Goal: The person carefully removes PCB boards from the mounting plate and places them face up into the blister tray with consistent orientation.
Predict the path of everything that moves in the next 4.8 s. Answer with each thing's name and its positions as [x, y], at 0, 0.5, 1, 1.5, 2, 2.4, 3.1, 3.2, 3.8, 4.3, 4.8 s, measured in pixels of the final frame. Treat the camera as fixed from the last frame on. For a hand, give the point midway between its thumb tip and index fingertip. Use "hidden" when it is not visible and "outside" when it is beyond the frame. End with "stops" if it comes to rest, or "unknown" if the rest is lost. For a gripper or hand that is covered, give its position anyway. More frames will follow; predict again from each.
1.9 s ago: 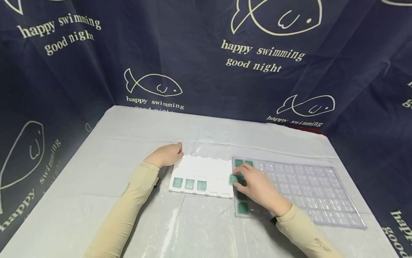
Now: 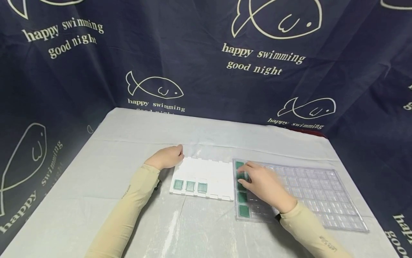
small green PCB board: [203, 188] [203, 188] [203, 188] [202, 187] [202, 187] [202, 187] [205, 187] [206, 187] [215, 185] [229, 184] [250, 184]
right hand: [243, 178] [221, 182] [208, 188] [206, 189] [206, 189] [206, 189] [208, 188] [209, 188] [218, 187] [233, 186] [253, 185]

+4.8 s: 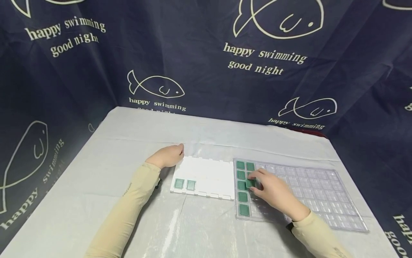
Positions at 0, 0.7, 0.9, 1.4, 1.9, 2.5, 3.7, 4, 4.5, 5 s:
right hand: [254, 185] [257, 188] [257, 188] [257, 188] [256, 187] [245, 185] [203, 188] [201, 188] stops

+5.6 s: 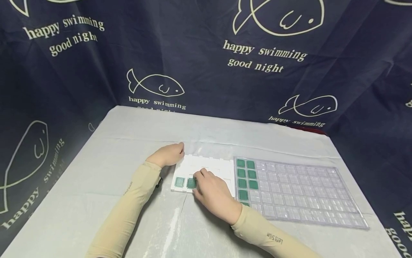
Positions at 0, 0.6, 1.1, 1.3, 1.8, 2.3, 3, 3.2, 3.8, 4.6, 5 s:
small green PCB board: [191, 183] [194, 183] [197, 186] [197, 187] [198, 187] [200, 187] [216, 187] [220, 187] [235, 186] [258, 192] [256, 196]
right hand: [199, 185] [201, 181] [204, 188] [202, 189] [204, 189] [207, 189] [222, 189] [225, 190] [240, 188] [263, 194] [261, 198]

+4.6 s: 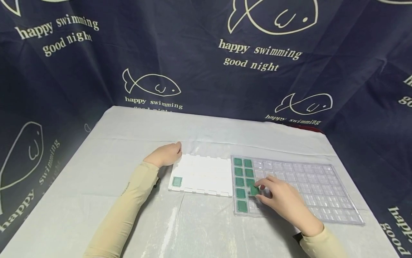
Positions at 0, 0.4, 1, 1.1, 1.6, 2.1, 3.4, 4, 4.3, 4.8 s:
right hand: [259, 192] [258, 196] [258, 196] [258, 196] [257, 196] [247, 193] [216, 183] [191, 181] [188, 186] [190, 185]

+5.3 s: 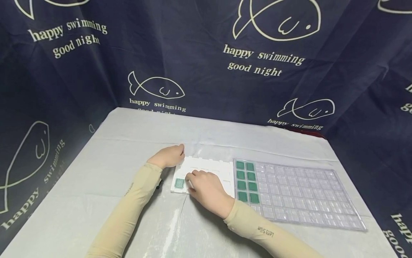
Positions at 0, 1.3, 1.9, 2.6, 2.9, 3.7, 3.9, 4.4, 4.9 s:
small green PCB board: [179, 183] [179, 182] [187, 188] [196, 195] [205, 196] [245, 198] [250, 199] [254, 203] [252, 203]
right hand: [193, 186] [186, 185] [193, 190] [203, 197] [212, 199] [251, 202] [255, 202] [260, 207] [257, 203]

